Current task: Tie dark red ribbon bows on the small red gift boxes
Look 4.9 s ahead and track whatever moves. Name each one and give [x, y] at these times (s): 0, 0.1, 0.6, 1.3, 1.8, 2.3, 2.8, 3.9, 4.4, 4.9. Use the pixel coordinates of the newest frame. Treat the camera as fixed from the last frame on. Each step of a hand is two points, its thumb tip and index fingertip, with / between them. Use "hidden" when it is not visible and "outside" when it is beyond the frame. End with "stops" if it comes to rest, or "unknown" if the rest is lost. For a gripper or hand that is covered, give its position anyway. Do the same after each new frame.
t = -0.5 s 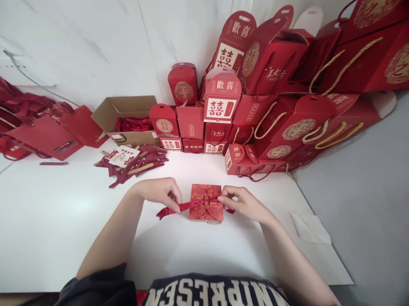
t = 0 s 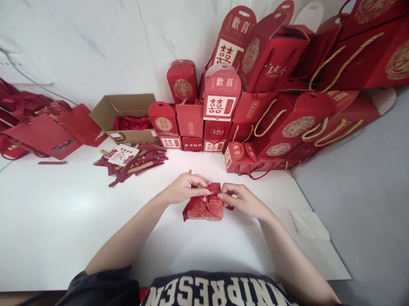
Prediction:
left hand: [210, 193]/[207, 198] [210, 197]/[207, 199] [211, 204]/[210, 196] [211, 197]/[205, 192] [210, 196]/[200, 193] [209, 193]/[203, 193] [210, 200]/[207, 193] [208, 191]/[213, 196] [208, 193]/[207, 194] [212, 192]/[209, 195]
right hand: [219, 195]/[227, 202] [220, 194]/[227, 203] [219, 199]/[211, 197] [216, 190]/[214, 192] [212, 195]/[212, 193] [213, 201]/[212, 199] [217, 199]/[212, 201] [217, 191]/[210, 192] [217, 193]/[212, 194] [218, 192]/[214, 195]

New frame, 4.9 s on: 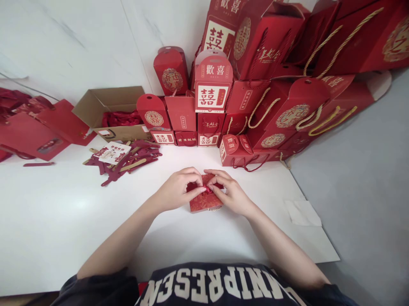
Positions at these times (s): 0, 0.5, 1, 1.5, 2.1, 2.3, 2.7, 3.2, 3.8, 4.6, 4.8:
left hand: [205, 187]/[203, 190] [195, 188]/[191, 191] [191, 188]/[198, 201] [198, 190]/[197, 181] [206, 196]/[200, 194] [206, 196]/[202, 190] [207, 196]/[202, 196] [202, 194]/[195, 194] [200, 194]/[194, 195] [195, 195]/[187, 192] [195, 195]/[195, 184]
right hand: [212, 186]/[208, 190] [225, 179]/[223, 183] [221, 185]/[214, 177] [217, 184]/[218, 187] [215, 185]/[217, 190] [216, 184]/[215, 190] [216, 183]/[220, 192] [216, 184]/[225, 195] [217, 180]/[222, 191] [217, 183]/[221, 193] [216, 184]/[221, 193]

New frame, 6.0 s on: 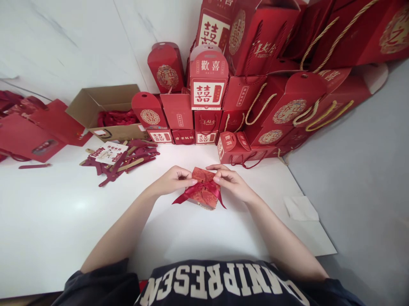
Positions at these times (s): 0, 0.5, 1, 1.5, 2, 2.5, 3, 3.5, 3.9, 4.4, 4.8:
left hand: [197, 182]/[186, 189] [200, 182]/[185, 188] [200, 178]/[185, 186] [198, 176]/[185, 186] [203, 184]/[186, 183] [204, 192]/[186, 187] [203, 195]/[185, 188] [201, 197]/[183, 188] [197, 181]/[182, 186] [198, 183]/[180, 184] [200, 192]/[183, 187]
right hand: [214, 178]/[216, 183] [219, 193]/[229, 200] [224, 199]/[230, 203] [192, 218]/[188, 210] [212, 212]/[202, 216] [211, 179]/[209, 179] [213, 179]/[218, 187] [215, 178]/[221, 187] [222, 179]/[223, 181] [219, 186]/[232, 193] [234, 197]/[234, 198]

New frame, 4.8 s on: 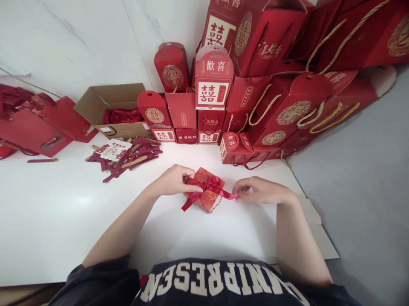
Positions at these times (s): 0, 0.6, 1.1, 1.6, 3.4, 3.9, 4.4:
small patterned red gift box: [206, 190] [206, 194] [206, 193] [206, 193] [141, 195] [86, 192] outside
dark red ribbon: [206, 185] [207, 190] [207, 189] [207, 189] [136, 185] [83, 182] outside
left hand: [202, 190]/[185, 185] [202, 202]/[192, 188] [200, 201]/[187, 191] [199, 185]/[184, 187] [143, 203]/[110, 181] unknown
right hand: [236, 197]/[235, 197] [215, 181]/[222, 190] [214, 182]/[225, 190] [225, 183]/[221, 178] [232, 195]/[230, 197] [228, 196]/[226, 198] [252, 168]/[249, 166]

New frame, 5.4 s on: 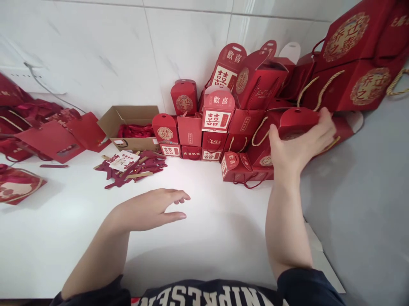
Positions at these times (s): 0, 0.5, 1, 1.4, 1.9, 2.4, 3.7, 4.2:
red gift box with gold emblem and cord: [295, 130] [200, 192] [197, 197] [196, 197] [194, 198] [198, 198] stops
left hand: [186, 213]/[192, 200] [189, 213]/[200, 203] [192, 206]/[192, 211] [192, 205]/[193, 213] [152, 158]/[151, 161] unknown
right hand: [275, 127]/[325, 107] [206, 209]/[212, 175] [213, 209]/[208, 198] [213, 210]/[209, 202] [212, 208]/[207, 198] [217, 203]/[211, 197] [204, 173]/[195, 186] [208, 172]/[204, 171]

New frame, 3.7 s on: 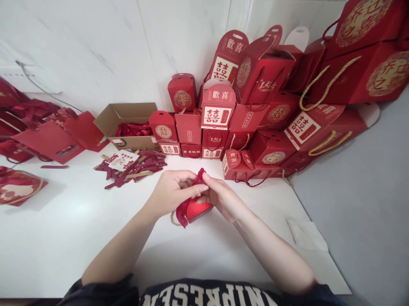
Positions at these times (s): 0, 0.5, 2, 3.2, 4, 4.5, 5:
dark red ribbon: [190, 194] [196, 194] [248, 218] [224, 247] [224, 248] [226, 228] [224, 226]
left hand: [207, 187]/[204, 189] [207, 186]/[206, 193] [184, 191]/[188, 196] [193, 203]/[196, 209] [196, 193]/[197, 198] [194, 193]/[195, 179] [180, 182]/[187, 176]
right hand: [203, 175]/[194, 187] [207, 174]/[203, 171] [232, 183]/[230, 192] [201, 203]/[201, 214] [209, 198]/[210, 205] [205, 180]/[204, 179] [199, 185]/[192, 188]

